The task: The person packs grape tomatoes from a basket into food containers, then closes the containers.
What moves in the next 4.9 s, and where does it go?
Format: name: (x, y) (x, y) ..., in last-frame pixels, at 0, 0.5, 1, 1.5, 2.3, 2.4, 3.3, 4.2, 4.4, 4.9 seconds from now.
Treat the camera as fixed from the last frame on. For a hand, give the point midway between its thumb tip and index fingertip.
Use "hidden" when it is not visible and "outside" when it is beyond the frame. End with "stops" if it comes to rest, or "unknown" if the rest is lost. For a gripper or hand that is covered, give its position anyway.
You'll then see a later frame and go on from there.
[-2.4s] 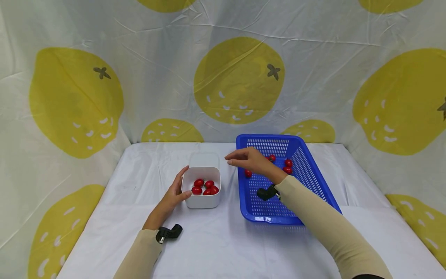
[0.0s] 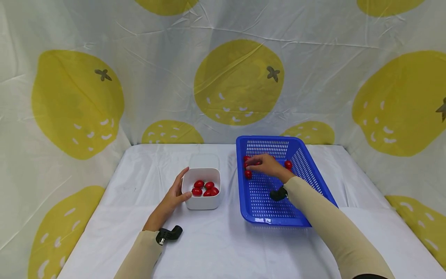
red grape tomato: (248, 174) (248, 174) (248, 176) (248, 176) (248, 176) (249, 176) (248, 167) (246, 156) (244, 156) (243, 154)
right hand: (252, 166) (251, 170) (252, 174) (252, 176) (252, 178) (252, 178) (251, 169) (249, 158) (247, 157) (245, 155)

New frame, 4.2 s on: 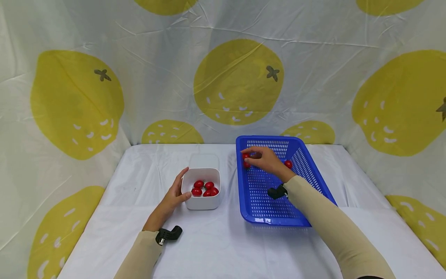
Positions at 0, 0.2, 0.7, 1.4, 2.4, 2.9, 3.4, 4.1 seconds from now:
red grape tomato: (245, 156) (243, 156) (242, 153) (226, 161) (212, 171) (195, 188) stops
right hand: (248, 157) (246, 157) (245, 155) (230, 162) (216, 174) (216, 173) (216, 173) (225, 162)

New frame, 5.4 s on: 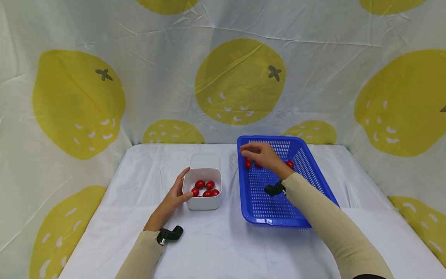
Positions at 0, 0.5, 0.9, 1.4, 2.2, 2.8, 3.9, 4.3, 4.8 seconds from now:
right hand: (247, 151) (256, 150) (261, 152) (261, 154) (260, 162) (262, 165) (261, 165) (261, 164) (259, 160)

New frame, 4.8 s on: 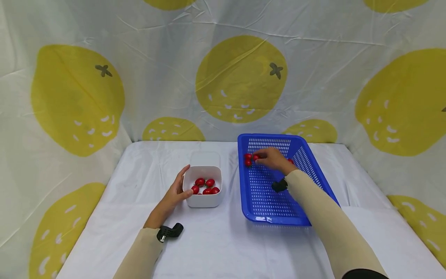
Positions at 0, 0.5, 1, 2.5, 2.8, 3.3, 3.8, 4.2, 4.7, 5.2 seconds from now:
red grape tomato: (256, 157) (255, 151) (254, 146) (225, 159) (221, 164) (220, 166) (218, 171) (219, 171) (211, 184) (211, 184)
right hand: (260, 158) (259, 151) (258, 147) (228, 160) (224, 165) (222, 167) (220, 173) stops

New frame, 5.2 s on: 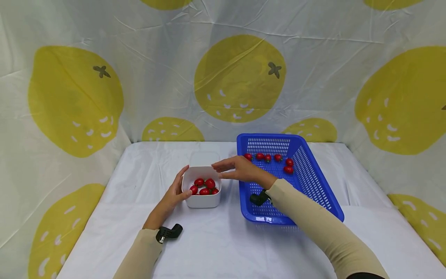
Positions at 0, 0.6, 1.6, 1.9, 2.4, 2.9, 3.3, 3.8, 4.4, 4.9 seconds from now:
right hand: (220, 172) (232, 157) (260, 141) (266, 142) (275, 148) (273, 152) (272, 156) (271, 160) stops

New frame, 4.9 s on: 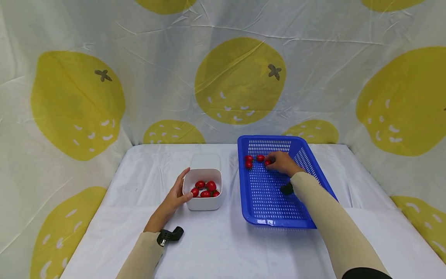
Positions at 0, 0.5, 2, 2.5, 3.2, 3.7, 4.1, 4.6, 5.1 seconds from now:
red grape tomato: (268, 163) (267, 160) (240, 152) (227, 158) (216, 170) (214, 175) (215, 185) stops
right hand: (271, 164) (271, 162) (244, 153) (229, 160) (218, 172) (216, 177) (215, 179) (215, 178) (218, 174)

